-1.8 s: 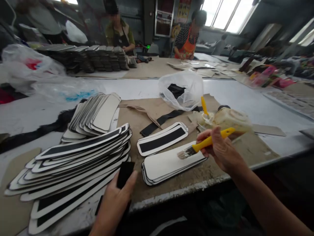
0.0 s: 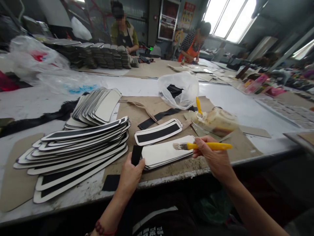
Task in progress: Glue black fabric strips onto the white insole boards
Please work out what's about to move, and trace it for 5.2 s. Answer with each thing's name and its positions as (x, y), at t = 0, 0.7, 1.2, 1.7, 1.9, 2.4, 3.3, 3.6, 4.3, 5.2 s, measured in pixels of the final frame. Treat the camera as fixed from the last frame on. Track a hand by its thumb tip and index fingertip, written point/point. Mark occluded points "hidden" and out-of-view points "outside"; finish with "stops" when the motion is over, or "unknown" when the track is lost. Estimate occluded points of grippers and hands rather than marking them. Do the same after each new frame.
yellow-handled glue brush: (201, 146) (215, 145) (169, 167) (187, 180) (204, 156) (161, 147) (164, 147) (196, 141) (187, 139) (204, 138)
black fabric strip: hidden hidden hidden (179, 171) (186, 177) (180, 165) (173, 157) (167, 153) (164, 153) (167, 152)
bunch of black fabric strips: (136, 155) (137, 156) (148, 173) (167, 181) (171, 193) (133, 156) (135, 152) (134, 156) stops
left hand: (145, 157)/(141, 153) (144, 158)/(141, 155) (159, 180)/(157, 171) (173, 182)/(174, 182) (174, 194)/(173, 204) (144, 155)/(140, 159) (145, 154)/(140, 159) (144, 157)/(139, 164) (144, 156)/(137, 167) (145, 157)/(137, 166)
right hand: (195, 139)/(194, 144) (207, 139)/(208, 144) (155, 170)/(162, 173) (181, 159)/(179, 162) (197, 141)/(195, 147) (153, 152)/(161, 156) (164, 151)/(166, 151) (188, 144)/(193, 148) (183, 143)/(187, 145) (198, 138)/(200, 141)

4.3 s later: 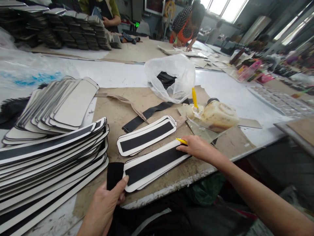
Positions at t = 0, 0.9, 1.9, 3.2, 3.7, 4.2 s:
yellow-handled glue brush: (183, 142) (203, 140) (209, 171) (205, 163) (203, 164) (207, 166)
white insole board: (156, 163) (159, 163) (157, 179) (161, 168) (158, 176) (156, 181)
black fabric strip: (156, 164) (159, 164) (157, 180) (161, 168) (158, 176) (156, 181)
bunch of black fabric strips: (115, 176) (115, 176) (93, 202) (103, 185) (97, 195) (96, 202)
left hand: (129, 175)/(120, 190) (130, 178)/(121, 189) (115, 193)/(118, 190) (123, 179)/(121, 183) (121, 185)/(120, 181) (119, 189)/(118, 181)
right hand: (178, 147)/(183, 148) (196, 140)/(199, 144) (192, 161)/(203, 170) (199, 145)/(201, 159) (186, 159)/(196, 165) (189, 162)/(200, 170)

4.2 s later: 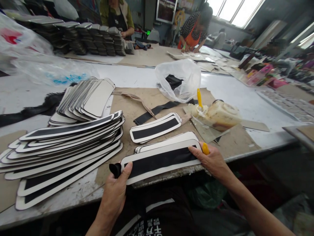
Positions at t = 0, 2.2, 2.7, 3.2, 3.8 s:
yellow-handled glue brush: (206, 151) (190, 159) (204, 141) (210, 135) (205, 139)
white insole board: (162, 161) (162, 148) (162, 154) (167, 152) (169, 152)
black fabric strip: (162, 161) (163, 148) (162, 154) (167, 152) (169, 152)
bunch of black fabric strips: (115, 170) hidden (122, 161) (124, 157) (125, 157)
right hand: (190, 147)/(200, 156) (175, 155)/(171, 144) (199, 138)/(195, 137) (199, 134)/(204, 141) (196, 136)/(200, 143)

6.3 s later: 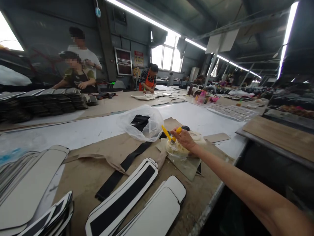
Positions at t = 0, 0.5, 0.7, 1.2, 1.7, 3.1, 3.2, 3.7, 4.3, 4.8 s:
yellow-handled glue brush: (177, 134) (176, 142) (190, 141) (165, 220) (175, 225) (188, 206) (185, 202) (177, 195) (176, 194) (185, 191)
right hand: (171, 131)/(174, 136) (170, 143)/(173, 145) (185, 135)/(185, 141) (161, 205)/(162, 215) (169, 216)/(170, 223) (177, 217)/(183, 219) (175, 212)/(184, 215) (171, 205)/(179, 207) (171, 205)/(180, 206) (178, 201)/(182, 194)

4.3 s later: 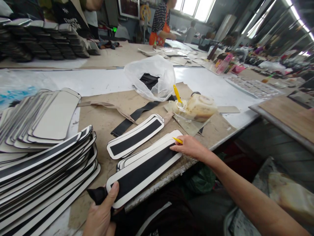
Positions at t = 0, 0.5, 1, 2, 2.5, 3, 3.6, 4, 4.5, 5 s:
yellow-handled glue brush: (179, 141) (188, 139) (205, 160) (199, 171) (191, 172) (180, 173) (162, 176) (177, 177) (171, 165) (181, 160)
white insole board: (145, 170) (146, 173) (160, 170) (162, 164) (150, 168) (144, 177) (102, 165) (116, 173) (153, 209) (159, 203)
black fabric strip: (145, 170) (146, 173) (160, 170) (162, 163) (150, 168) (144, 177) (102, 165) (116, 173) (153, 209) (159, 203)
bunch of black fabric strips: (98, 195) (92, 200) (104, 193) (104, 188) (135, 213) (47, 213) (28, 209) (109, 205) (127, 174) (138, 167)
left hand: (122, 185)/(118, 182) (119, 188)/(113, 185) (124, 183)/(124, 175) (125, 174)/(118, 187) (121, 172)/(117, 185) (70, 197)/(69, 208) (68, 178)/(62, 186) (86, 149)/(88, 145) (155, 177)/(155, 169) (163, 170)/(163, 170)
right hand: (172, 147)/(180, 148) (180, 144)/(184, 141) (188, 146)/(188, 151) (193, 147)/(195, 154) (180, 157)/(178, 152) unknown

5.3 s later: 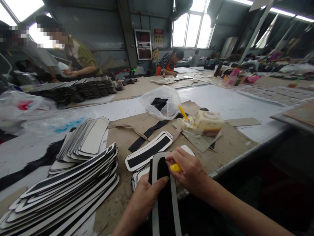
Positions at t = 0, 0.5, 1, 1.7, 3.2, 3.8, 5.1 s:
yellow-handled glue brush: (177, 168) (241, 174) (177, 177) (184, 201) hidden hidden (176, 159)
white insole board: (166, 203) (163, 203) (166, 211) (159, 213) (151, 225) (162, 230) (161, 221)
black fabric strip: (166, 203) (163, 203) (166, 211) (159, 217) (152, 227) (165, 235) (161, 221)
bunch of black fabric strips: (151, 172) (145, 172) (147, 178) (139, 177) (130, 189) (142, 191) (138, 186)
left hand: (168, 176)/(170, 171) (165, 177)/(167, 173) (167, 182)/(169, 171) (161, 180)/(164, 177) (156, 190)/(166, 178) (172, 204)/(173, 206) (164, 194)/(163, 176)
right hand: (171, 163)/(168, 165) (235, 165)/(207, 162) (167, 169)/(161, 162) (165, 205)/(168, 202) unknown

